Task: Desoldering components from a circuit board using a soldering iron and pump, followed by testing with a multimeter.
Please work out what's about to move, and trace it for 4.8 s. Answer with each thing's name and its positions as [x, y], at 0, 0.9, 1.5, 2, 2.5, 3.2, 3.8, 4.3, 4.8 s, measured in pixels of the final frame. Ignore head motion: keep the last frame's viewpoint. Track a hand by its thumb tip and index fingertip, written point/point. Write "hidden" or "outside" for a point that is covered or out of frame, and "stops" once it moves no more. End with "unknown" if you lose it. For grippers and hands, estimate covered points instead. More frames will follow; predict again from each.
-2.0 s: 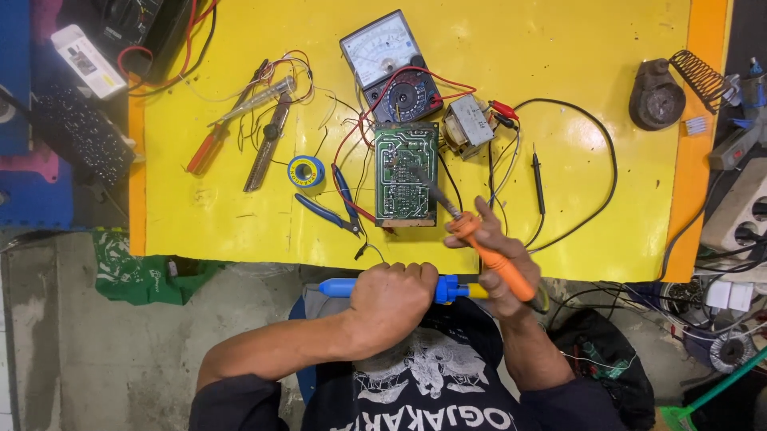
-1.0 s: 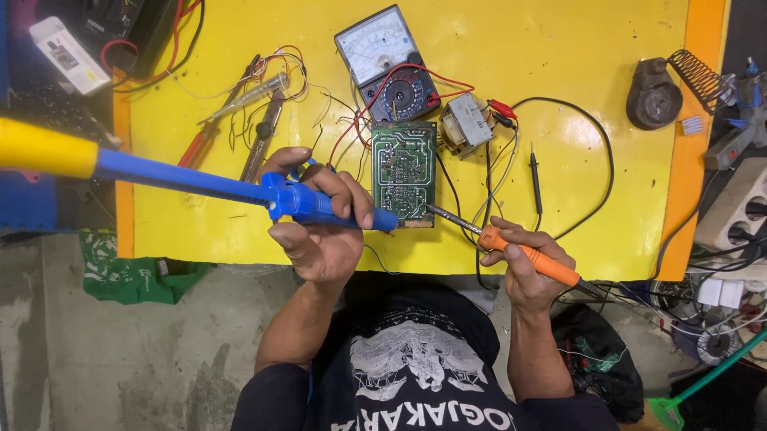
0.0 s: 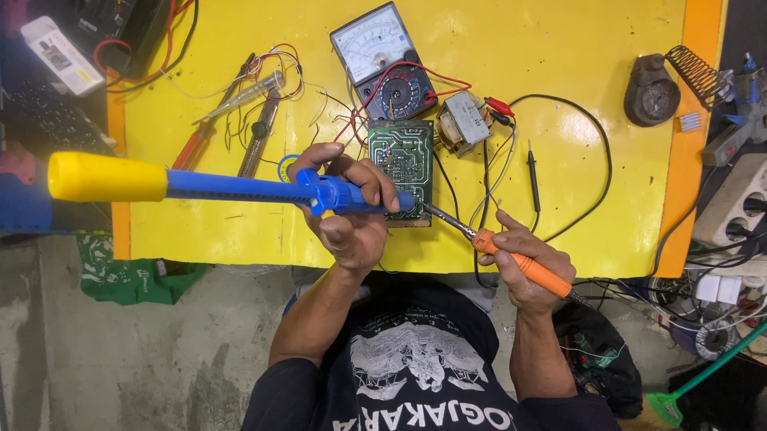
blue and yellow desoldering pump: [304, 193] [317, 208] [417, 290] [399, 258] [254, 189] [286, 185] [300, 176] [321, 187] [251, 213]
orange soldering iron: [495, 245] [500, 246] [509, 239] [575, 223] [503, 233] [501, 232] [500, 232] [499, 234] [534, 235]
left hand: [321, 229]/[333, 150] [329, 243]/[341, 166] [398, 298]/[411, 275] [378, 273]/[392, 237] [242, 214]/[279, 147] [278, 221]/[308, 145] [294, 209]/[323, 139] [326, 218]/[348, 155] [243, 304]/[266, 161]
right hand: [496, 251]/[496, 244] [506, 250]/[503, 241] [524, 297]/[519, 242] [577, 252]/[593, 225] [512, 235]/[508, 224] [507, 233]/[505, 222] [506, 233]/[504, 224] [505, 235]/[502, 222] [551, 243]/[546, 224]

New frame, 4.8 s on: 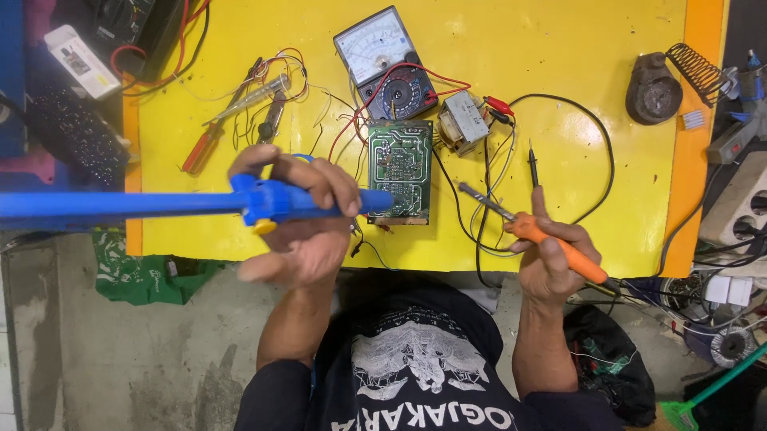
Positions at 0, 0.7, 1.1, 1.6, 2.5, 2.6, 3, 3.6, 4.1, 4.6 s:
blue and yellow desoldering pump: [249, 202] [445, 284] [339, 195] [349, 188] [350, 186] [350, 186] [351, 188] [285, 203] [302, 193] [307, 197]
orange soldering iron: [531, 231] [454, 251] [506, 225] [501, 223] [501, 199] [502, 198] [501, 198] [501, 204] [495, 208] [494, 211]
left hand: [241, 288]/[265, 155] [418, 284]/[428, 271] [353, 219]/[341, 198] [372, 205]/[350, 183] [374, 206]/[356, 189] [373, 205]/[356, 189] [374, 206]/[357, 188] [293, 241]/[302, 159] [322, 220]/[321, 157] [326, 224]/[325, 161]
right hand: [547, 239]/[543, 220] [467, 297]/[460, 251] [516, 228]/[512, 215] [512, 223]/[506, 215] [508, 196]/[503, 187] [508, 193]/[504, 185] [505, 195]/[500, 188] [506, 205]/[501, 190] [499, 208]/[496, 198] [500, 210]/[494, 198]

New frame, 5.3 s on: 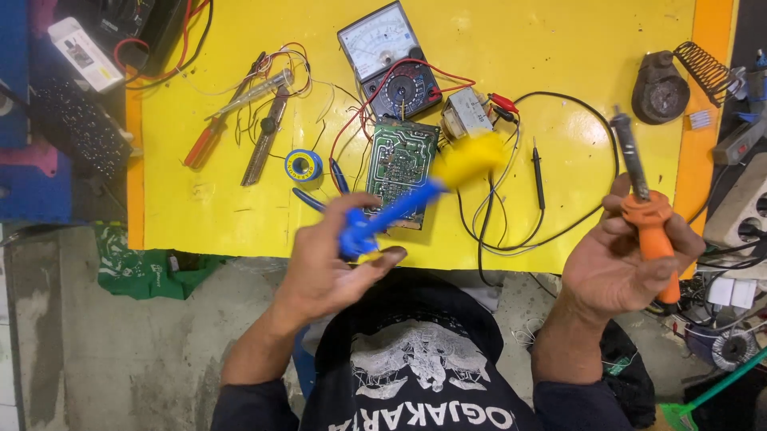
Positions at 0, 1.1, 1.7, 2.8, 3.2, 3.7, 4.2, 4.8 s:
blue and yellow desoldering pump: [369, 227] [351, 201] [353, 199] [297, 213] [304, 192] [325, 186] [400, 265] [398, 270]
orange soldering iron: [647, 215] [498, 249] [494, 247] [491, 245] [491, 244] [491, 244] [615, 254] [537, 236]
left hand: [401, 258]/[378, 205] [373, 217]/[358, 203] [373, 217]/[359, 200] [314, 234]/[319, 186] [322, 225]/[323, 162] [351, 208]/[349, 159] [403, 289]/[404, 250] [379, 284]/[392, 255]
right hand: [671, 263]/[668, 227] [505, 254]/[506, 242] [499, 250]/[500, 239] [495, 248]/[497, 237] [496, 249]/[497, 236] [495, 249]/[497, 237] [621, 317]/[640, 270] [530, 269]/[537, 244]

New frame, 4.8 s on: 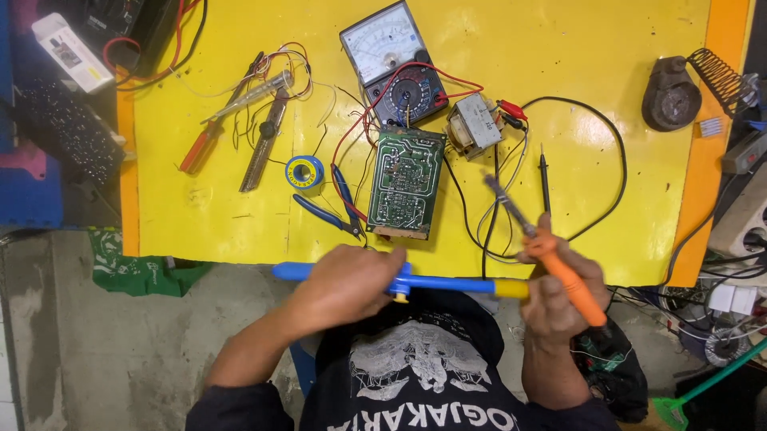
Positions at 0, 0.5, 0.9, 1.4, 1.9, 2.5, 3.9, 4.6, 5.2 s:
blue and yellow desoldering pump: [401, 281] [362, 212] [363, 210] [363, 211] [363, 209] [363, 208] [307, 213] [240, 255] [388, 279]
orange soldering iron: [545, 251] [499, 254] [501, 252] [504, 244] [509, 244] [503, 251] [503, 246] [540, 257] [621, 235]
left hand: [382, 296]/[395, 266] [387, 229]/[362, 206] [386, 228]/[364, 204] [385, 228]/[369, 205] [386, 225]/[368, 204] [388, 226]/[370, 206] [324, 256]/[328, 175] [275, 359]/[228, 198] [391, 301]/[391, 267]
right hand: [538, 285]/[546, 259] [506, 263]/[506, 248] [508, 257]/[509, 245] [513, 246]/[509, 234] [520, 245]/[512, 229] [511, 253]/[509, 240] [513, 247]/[510, 232] [551, 267]/[551, 249] [634, 266]/[643, 235]

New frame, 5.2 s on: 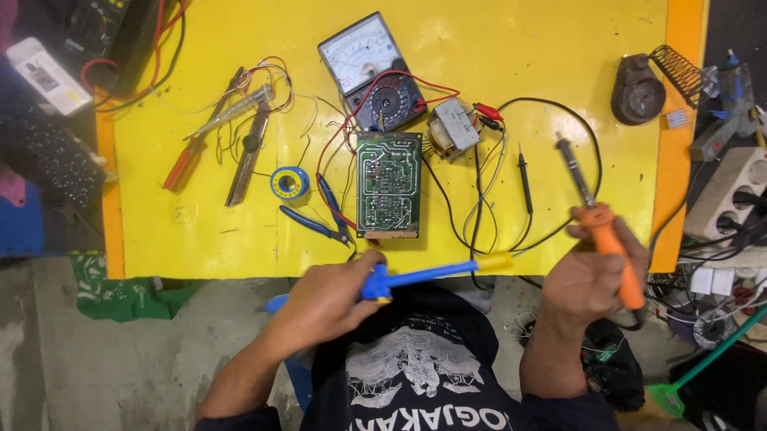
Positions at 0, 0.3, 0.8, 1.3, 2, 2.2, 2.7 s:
blue and yellow desoldering pump: [379, 283] [217, 178] [248, 147] [241, 150] stops
orange soldering iron: [598, 223] [718, 194] [708, 118] stops
green circuit board: [388, 184] [388, 184] [388, 184] [388, 183] [373, 188] stops
metal utility knife: [248, 154] [248, 154] [273, 154] [257, 163] stops
left hand: [383, 304]/[381, 270] [248, 185]/[214, 165] [264, 176]/[229, 146] [399, 233]/[352, 189] [391, 234]/[348, 197] [392, 234]/[394, 212] [389, 236]/[387, 214]
right hand: [614, 253]/[620, 222] [733, 212]/[730, 194] [707, 130]/[683, 124] [404, 237]/[414, 205] [399, 237]/[409, 206] [400, 234]/[410, 203] [399, 238]/[413, 201]

